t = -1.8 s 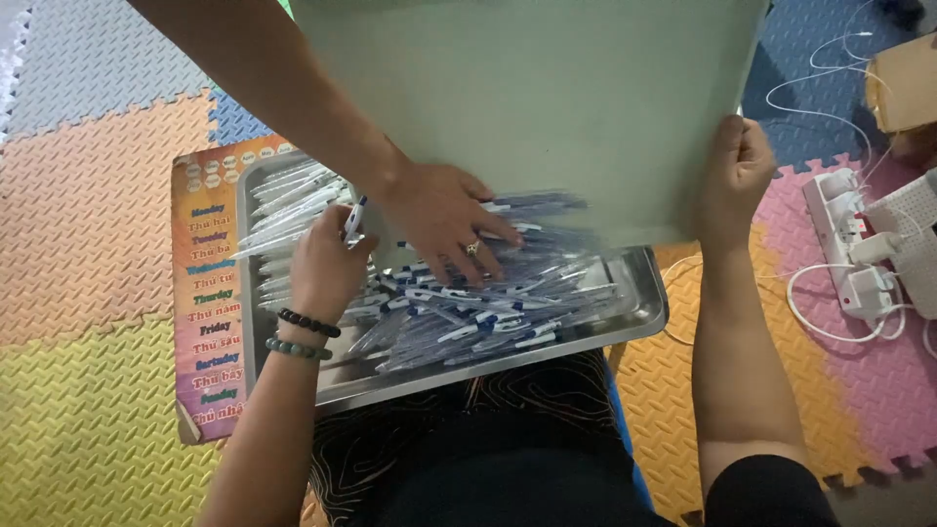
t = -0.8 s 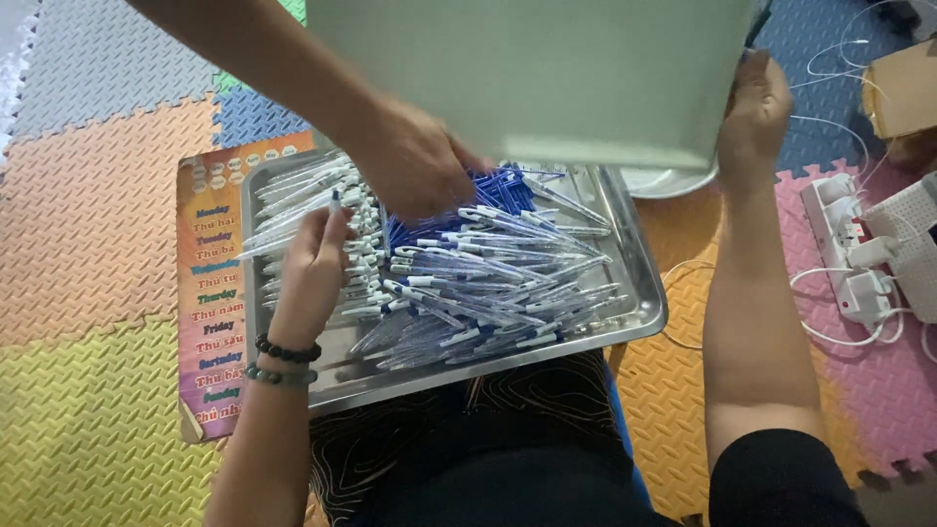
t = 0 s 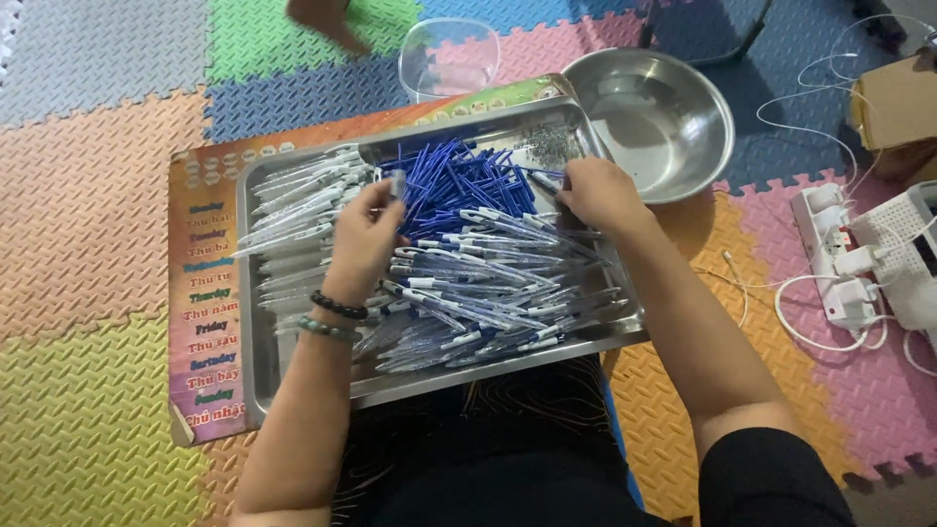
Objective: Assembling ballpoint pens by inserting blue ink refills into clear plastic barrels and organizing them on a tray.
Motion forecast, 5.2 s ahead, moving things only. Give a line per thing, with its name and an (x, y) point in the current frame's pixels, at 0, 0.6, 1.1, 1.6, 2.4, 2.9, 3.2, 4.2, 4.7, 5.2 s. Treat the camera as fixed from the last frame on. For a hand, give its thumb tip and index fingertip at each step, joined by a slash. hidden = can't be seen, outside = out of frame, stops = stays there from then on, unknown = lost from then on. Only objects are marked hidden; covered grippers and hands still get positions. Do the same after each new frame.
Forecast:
clear pen barrel with white clip: (395, 193) (376, 198) (395, 199) (414, 228) (438, 231) (438, 233) (438, 232) (447, 243) (451, 255) (451, 256)
blue ink refill: hidden hidden (488, 152) (516, 125) (488, 176) (488, 186) (488, 184) (520, 152) (493, 159) (507, 142)
left hand: (399, 206)/(399, 183) (377, 213)/(360, 191) (393, 228)/(378, 208) (422, 247)/(425, 224) (432, 221)/(440, 195) (431, 224)/(440, 196) (428, 223)/(439, 195) (444, 232)/(451, 199) (451, 245)/(460, 210) (449, 246)/(459, 210)
right hand: (567, 194)/(572, 190) (550, 173)/(552, 165) (500, 171)/(496, 168) (516, 125)/(495, 151) (456, 191)/(460, 186) (444, 211)/(457, 197) (445, 208)/(458, 195) (502, 174)/(489, 163) (469, 177)/(473, 189) (478, 166)/(467, 160)

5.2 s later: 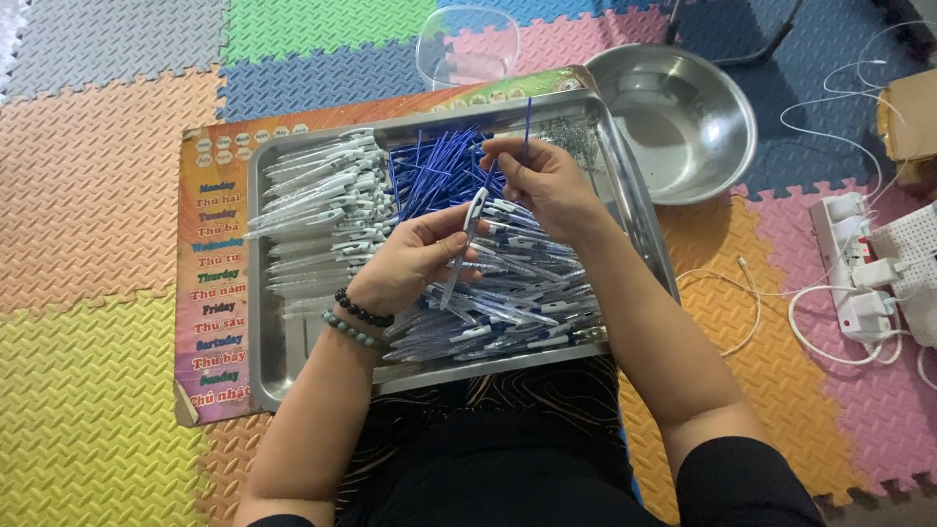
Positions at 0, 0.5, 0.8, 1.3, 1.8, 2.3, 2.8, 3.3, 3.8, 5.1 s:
clear pen barrel with white clip: (464, 246) (465, 249) (466, 251) (449, 248) (416, 229) (412, 244) (428, 250) (416, 252) (409, 248) hidden
blue ink refill: (527, 132) (513, 151) (520, 147) (491, 162) (467, 198) (477, 174) (468, 167) (472, 191) (476, 192) (594, 110)
left hand: (463, 236)/(474, 201) (466, 240)/(474, 204) (472, 243)/(480, 209) (450, 231)/(452, 182) (424, 206)/(441, 198) (425, 214)/(438, 186) (430, 221)/(447, 200) (434, 226)/(442, 211) (431, 222)/(439, 209) (420, 281)/(427, 274)
right hand: (496, 155)/(485, 149) (481, 174)/(499, 186) (480, 169)/(512, 181) (499, 145)/(485, 171) (471, 190)/(460, 189) (501, 150)/(483, 155) (468, 160)/(451, 178) (480, 166)/(474, 182) (481, 168)/(477, 186) (580, 128)/(592, 129)

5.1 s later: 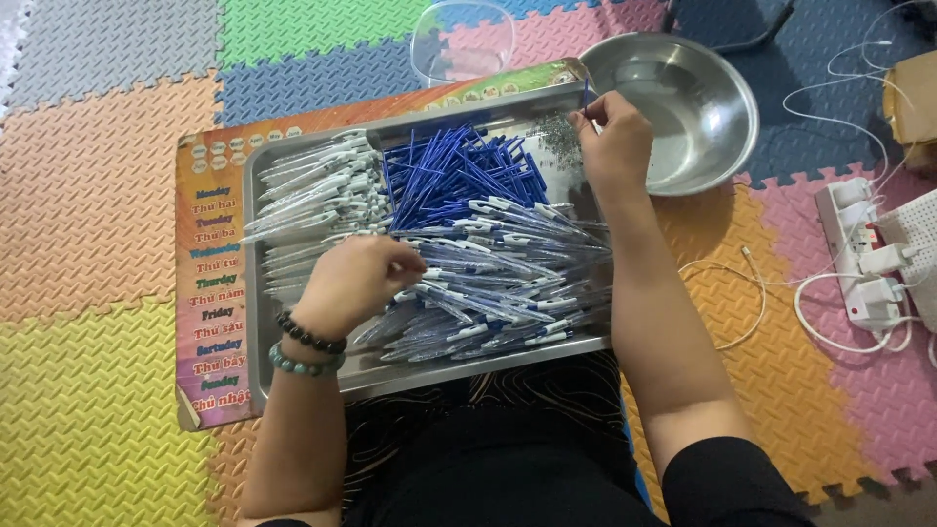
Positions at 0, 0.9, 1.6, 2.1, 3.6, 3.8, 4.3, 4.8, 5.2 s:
blue ink refill: (587, 100) (504, 150) (508, 141) (494, 171) (516, 155) (503, 165) (532, 151) (532, 143) (466, 196)
clear pen barrel with white clip: hidden (425, 285) (401, 216) (424, 216) (445, 221) (454, 238) (454, 247) (442, 259) (430, 226)
left hand: (412, 280)/(419, 273) (432, 273)/(404, 270) (362, 154)/(371, 154) (428, 200)/(426, 169) (452, 230)/(443, 184) (462, 246)/(459, 200) (459, 259)/(466, 211) (449, 241)/(451, 197) (425, 206)/(444, 192)
right hand: (573, 118)/(585, 119) (487, 161)/(498, 161) (488, 148)/(488, 155) (451, 186)/(458, 175) (478, 166)/(476, 149) (463, 171)/(471, 184) (493, 146)/(479, 141) (513, 121)/(499, 112) (465, 179)/(433, 182)

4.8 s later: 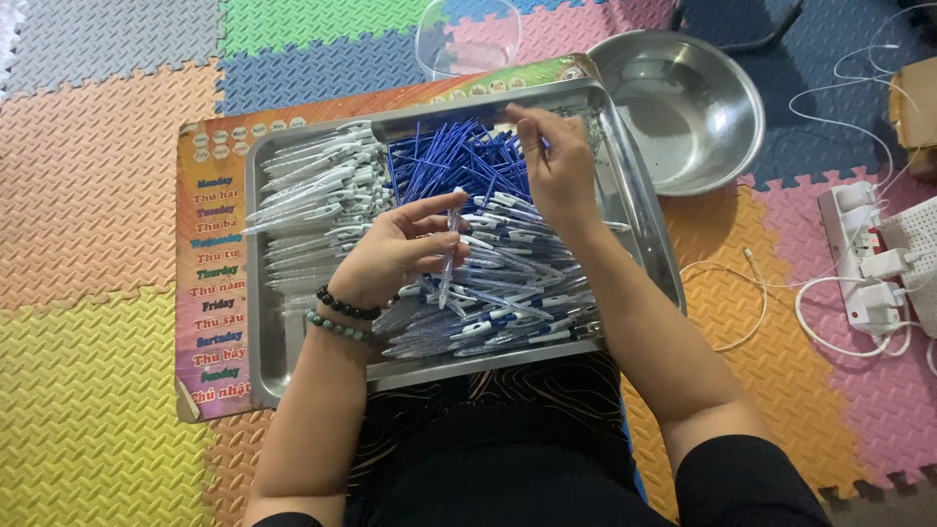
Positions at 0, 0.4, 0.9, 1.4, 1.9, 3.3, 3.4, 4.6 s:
blue ink refill: (540, 141) (473, 193) (491, 166) (475, 175) (488, 191) (476, 165) (538, 128) (482, 137)
clear pen barrel with white clip: (448, 256) (436, 222) (406, 225) (410, 229) (400, 218) (316, 200) hidden hidden
left hand: (455, 238)/(458, 194) (432, 202)/(450, 190) (414, 199)/(437, 184) (419, 204)/(439, 189) (412, 196)/(435, 187) (325, 209)/(330, 192) (327, 218)/(335, 203) (450, 236)/(450, 222)
right hand: (522, 119)/(507, 109) (472, 177)/(439, 179) (500, 154)/(482, 146) (495, 152)/(469, 152) (498, 154)/(488, 173) (471, 187)/(476, 180) (529, 143)/(533, 136) (481, 143)/(471, 142)

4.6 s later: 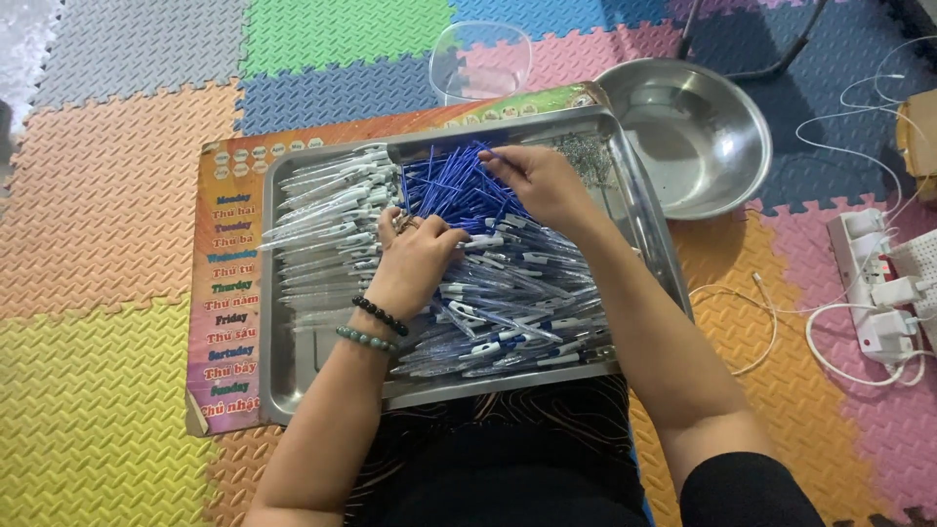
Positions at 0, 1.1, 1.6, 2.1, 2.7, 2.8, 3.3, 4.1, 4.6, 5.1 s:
blue ink refill: (495, 158) (512, 165) (496, 180) (486, 197) (511, 190) (527, 176) (531, 165) (521, 170) stops
clear pen barrel with white clip: (466, 242) (440, 215) (443, 219) (443, 219) (460, 234) (460, 235) (465, 244) (476, 256) stops
left hand: (460, 254)/(461, 240) (444, 222)/(438, 193) (450, 223)/(441, 188) (452, 226)/(441, 192) (466, 232)/(451, 198) (464, 233)/(451, 200) (471, 241)/(460, 202) (482, 256)/(479, 212) (478, 254)/(479, 213) (482, 248)/(483, 221)
right hand: (494, 164)/(484, 163) (473, 179)/(473, 174) (449, 210)/(457, 198) (450, 217)/(459, 204) (468, 212)/(478, 184) (485, 197)/(501, 166) (519, 157)/(495, 186) (482, 183)/(491, 198) (483, 179)/(486, 192) (479, 185)/(492, 202)

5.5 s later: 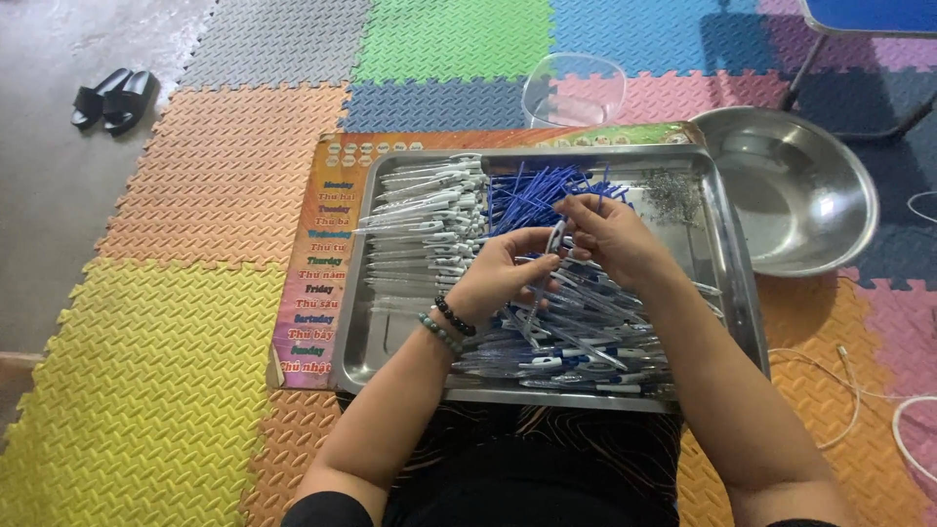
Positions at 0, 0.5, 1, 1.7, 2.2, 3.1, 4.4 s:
blue ink refill: (603, 190) (601, 188) (600, 190) (601, 190) (604, 183) (553, 212) (545, 214)
clear pen barrel with white clip: (546, 268) (541, 271) (540, 273) (535, 263) (537, 267) (523, 269) (472, 239)
left hand: (556, 260)/(557, 235) (553, 261)/(554, 237) (552, 259)/(553, 235) (543, 253)/(544, 228) (545, 254)/(551, 230) (535, 239)/(538, 214) (496, 217)/(508, 214)
right hand: (565, 195)/(564, 210) (562, 193)/(564, 211) (564, 195)/(564, 214) (562, 204)/(563, 211) (574, 196)/(561, 192) (555, 200)/(531, 208) (561, 196)/(549, 204)

